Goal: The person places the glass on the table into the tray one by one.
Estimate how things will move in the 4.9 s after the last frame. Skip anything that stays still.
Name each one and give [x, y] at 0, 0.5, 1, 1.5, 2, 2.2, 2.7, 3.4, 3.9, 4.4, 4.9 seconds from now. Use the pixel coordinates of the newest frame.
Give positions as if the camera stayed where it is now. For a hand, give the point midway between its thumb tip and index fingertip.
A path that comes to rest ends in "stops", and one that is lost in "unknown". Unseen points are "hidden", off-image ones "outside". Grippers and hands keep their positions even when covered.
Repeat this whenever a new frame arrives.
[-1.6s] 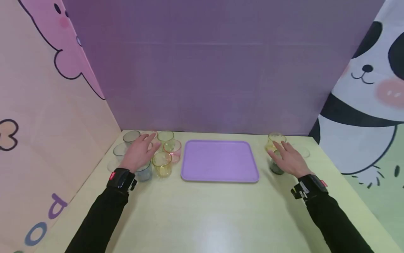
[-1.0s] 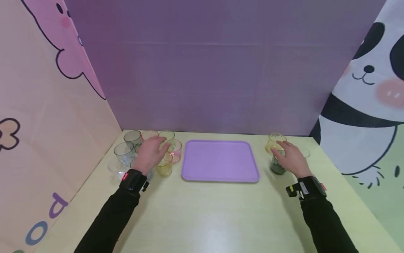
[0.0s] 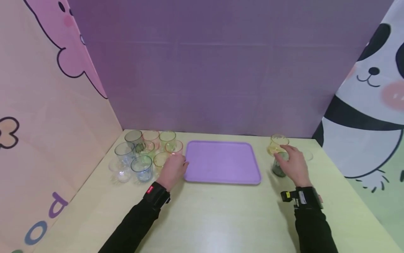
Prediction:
dark gray glass: [281, 166] [281, 166] [279, 164] [277, 162] [271, 157] [267, 157] [258, 151] [247, 145] stops
left hand: [188, 163] [187, 170] stops
right hand: [279, 149] [283, 152] [276, 156] [279, 156] [272, 152] [268, 150] [255, 145] [245, 139] stops

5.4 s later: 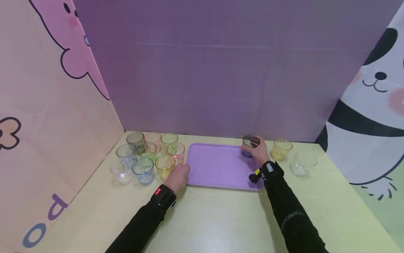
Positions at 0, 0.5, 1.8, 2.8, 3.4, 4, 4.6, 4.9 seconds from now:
clear glass: [303, 164] [303, 164] [303, 164] [303, 164] [303, 164] [301, 163] [298, 160] [294, 159]
right hand: [249, 141] [249, 142] [269, 139] [300, 143] [313, 151] [306, 157] [300, 152] [296, 149]

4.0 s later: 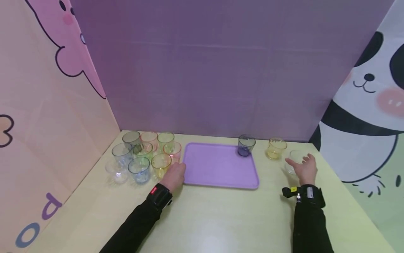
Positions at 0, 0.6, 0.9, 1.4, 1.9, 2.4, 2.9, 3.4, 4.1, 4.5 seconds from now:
clear glass: [295, 162] [292, 159] [288, 157] [274, 156] [260, 158] [251, 157] [247, 160] stops
right hand: [299, 156] [294, 151] [290, 148] [274, 147] [259, 149] [250, 150] [246, 155] [247, 154] [248, 154] [252, 150]

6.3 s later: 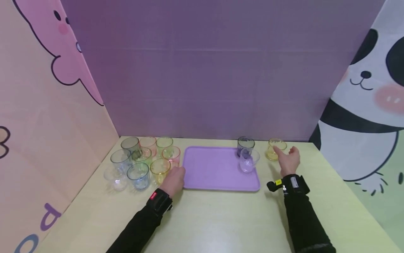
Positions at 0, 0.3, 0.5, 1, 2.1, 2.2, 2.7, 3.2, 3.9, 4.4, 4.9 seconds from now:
yellow glass: [275, 150] [276, 150] [275, 150] [274, 150] [273, 152] [273, 152] [271, 154] [270, 155] [265, 162] [261, 171] [257, 174]
right hand: [286, 146] [281, 145] [279, 145] [277, 143] [273, 144] [273, 144] [270, 146] [269, 147] [261, 157] [260, 169] [256, 172]

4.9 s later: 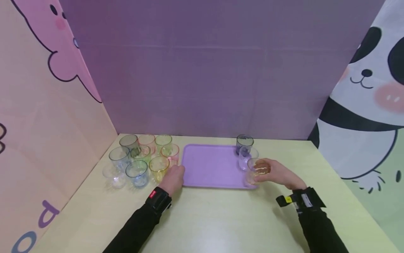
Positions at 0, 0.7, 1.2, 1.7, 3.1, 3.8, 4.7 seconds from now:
left hand: [182, 176] [182, 176] [182, 176] [182, 176] [183, 176] [177, 161] [164, 165]
right hand: [255, 171] [251, 173] [261, 172] [262, 175] [256, 174] stops

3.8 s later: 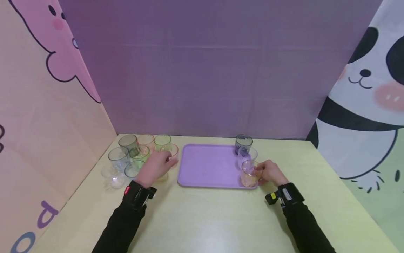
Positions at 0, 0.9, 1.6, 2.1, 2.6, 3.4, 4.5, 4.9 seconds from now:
yellow glass: [162, 176] [161, 170] [170, 159] [182, 152] [198, 153] [217, 145] [224, 144] [225, 143]
left hand: [176, 162] [163, 165] [173, 155] [186, 146] [202, 146] [221, 139] [226, 140] [226, 139]

